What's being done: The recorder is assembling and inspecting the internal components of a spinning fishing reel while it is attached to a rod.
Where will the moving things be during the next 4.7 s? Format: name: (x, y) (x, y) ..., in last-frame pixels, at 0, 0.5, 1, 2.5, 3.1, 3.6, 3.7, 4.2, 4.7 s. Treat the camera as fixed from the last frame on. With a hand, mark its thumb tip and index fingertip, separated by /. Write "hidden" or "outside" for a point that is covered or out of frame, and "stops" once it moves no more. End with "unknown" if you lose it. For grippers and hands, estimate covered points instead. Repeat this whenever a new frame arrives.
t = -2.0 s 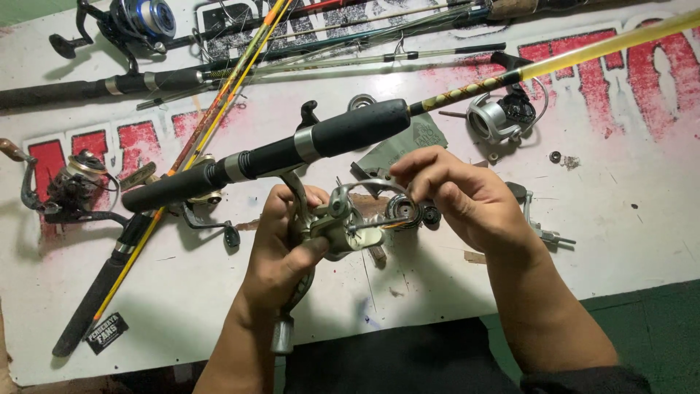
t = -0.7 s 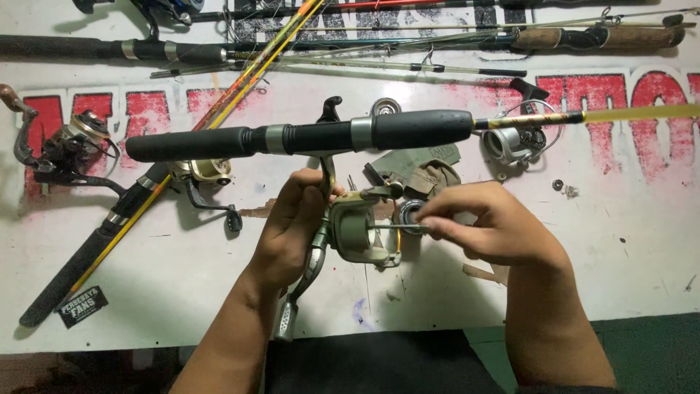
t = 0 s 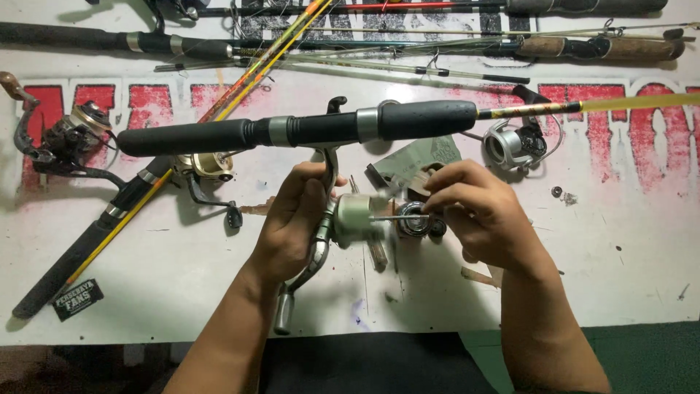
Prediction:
left hand: (318, 184)/(345, 180) (321, 185)/(348, 180) (323, 187)/(351, 184) (316, 182)/(343, 184) (310, 188)/(333, 182) (310, 188)/(328, 177) (310, 188)/(328, 177) (315, 191)/(338, 184) (312, 190)/(330, 179)
right hand: (444, 202)/(426, 206) (429, 207)/(405, 197) (433, 189)/(402, 183) (418, 204)/(404, 208) (450, 189)/(434, 189) (428, 208)/(412, 218) (423, 212)/(407, 218) (435, 182)/(422, 193) (437, 207)/(418, 213)

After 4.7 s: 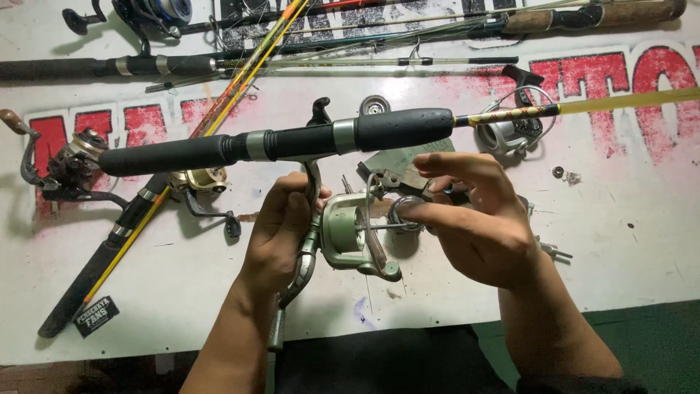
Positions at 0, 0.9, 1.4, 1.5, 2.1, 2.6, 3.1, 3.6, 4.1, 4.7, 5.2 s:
black-handled yellow fishing rod with silver-green spinning reel: (338, 227) (338, 230) (334, 229) (334, 228) (336, 228) (338, 234) (337, 234) (337, 226) (361, 231) (340, 226) (339, 227)
left hand: (298, 200)/(315, 188) (299, 200)/(321, 191) (294, 201)/(314, 190) (293, 201)/(310, 188) (299, 200)/(320, 188) (303, 204)/(326, 197) (300, 204)/(324, 201) (304, 202)/(322, 189) (335, 216)/(360, 209) (305, 202)/(332, 191) (299, 199)/(331, 190)
right hand: (425, 209)/(405, 216) (429, 188)/(402, 184) (430, 213)/(421, 206) (420, 229)/(411, 216) (405, 253)/(398, 261) (428, 188)/(408, 198) (416, 196)/(404, 197) (390, 289)/(389, 204) (389, 240)/(383, 183) (440, 209)/(396, 235) (391, 278)/(392, 185)

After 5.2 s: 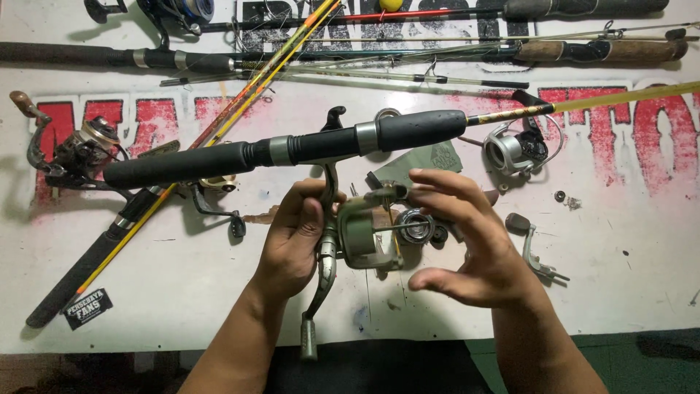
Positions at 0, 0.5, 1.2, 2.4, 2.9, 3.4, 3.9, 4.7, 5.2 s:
black-handled yellow fishing rod with silver-green spinning reel: (352, 230) (349, 231) (352, 231) (374, 211) (362, 209) (371, 213) (377, 205) (374, 212) (373, 212)
left hand: (315, 200)/(345, 193) (308, 206)/(335, 193) (309, 207)/(333, 194) (365, 224)/(369, 186) (354, 220)/(361, 181) (365, 229)/(377, 175) (375, 235)/(382, 177) (365, 241)/(382, 177) (367, 241)/(379, 187)
right hand: (401, 284)/(408, 193) (460, 214)/(424, 166) (399, 288)/(402, 196) (407, 240)/(386, 213) (396, 236)/(387, 205) (386, 238)/(394, 197) (390, 232)/(396, 191) (389, 253)/(396, 195) (389, 253)/(395, 199)

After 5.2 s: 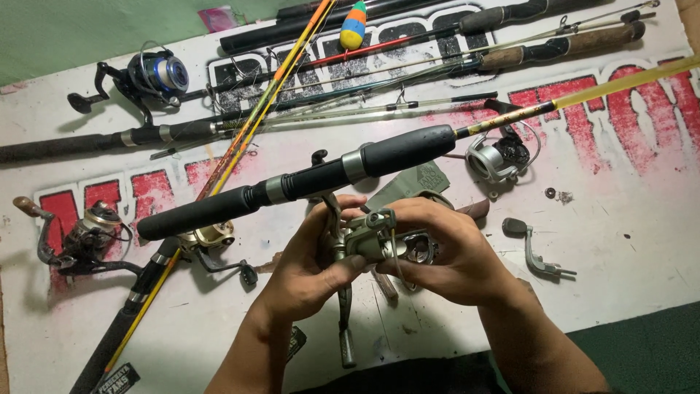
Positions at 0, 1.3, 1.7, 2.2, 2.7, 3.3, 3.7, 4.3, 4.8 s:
left hand: (361, 267)/(363, 214) (363, 265)/(361, 205) (363, 263)/(358, 198) (360, 264)/(355, 197) (361, 267)/(356, 196) (363, 257)/(356, 191) (367, 264)/(360, 192) (373, 262)/(363, 204) (369, 278)/(358, 205)
right hand: (383, 276)/(380, 223) (384, 270)/(380, 220) (387, 268)/(384, 220) (387, 273)/(382, 225) (383, 270)/(377, 223) (376, 263)/(371, 224) (377, 264)/(374, 224) (389, 262)/(380, 221) (399, 274)/(388, 229)

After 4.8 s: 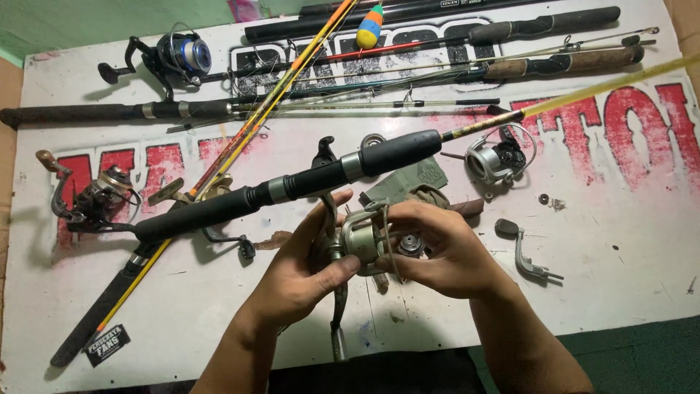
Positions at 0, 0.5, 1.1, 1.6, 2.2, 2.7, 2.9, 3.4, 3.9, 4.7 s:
black-handled yellow fishing rod with silver-green spinning reel: (357, 239) (353, 238) (352, 239) (352, 242) (356, 246) (357, 241) (356, 241) (354, 243) (356, 240) (393, 242)
left hand: (352, 269)/(347, 199) (351, 279)/(344, 194) (346, 278)/(343, 194) (345, 280)/(345, 197) (349, 282)/(347, 198) (352, 265)/(353, 211) (352, 263)/(354, 202) (355, 269)/(357, 216) (359, 265)/(357, 210) (393, 262)/(384, 190)
right hand: (382, 268)/(373, 223) (383, 263)/(379, 221) (380, 269)/(376, 226) (379, 272)/(372, 229) (382, 278)/(374, 235) (382, 272)/(378, 222) (380, 274)/(376, 226) (377, 272)/(373, 225) (387, 268)/(382, 224) (413, 271)/(405, 219)

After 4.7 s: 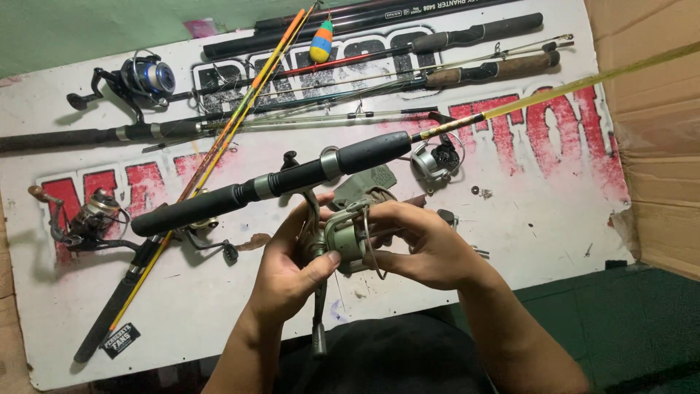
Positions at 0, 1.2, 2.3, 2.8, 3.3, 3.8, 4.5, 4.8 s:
black-handled yellow fishing rod with silver-green spinning reel: (340, 240) (350, 222) (353, 218) (352, 223) (353, 223) (351, 224) (343, 225) (342, 224)
left hand: (340, 257)/(332, 194) (356, 249)/(341, 203) (369, 242)/(351, 198) (353, 224)/(345, 200) (345, 228)/(343, 207) (343, 230)/(341, 211) (333, 231)/(330, 219) (336, 229)/(330, 219)
right hand: (358, 263)/(347, 219) (384, 225)/(369, 209) (386, 221)/(379, 211) (383, 222)/(376, 210) (382, 227)/(379, 215) (383, 227)/(377, 216) (371, 226)/(367, 216) (372, 225)/(368, 214)

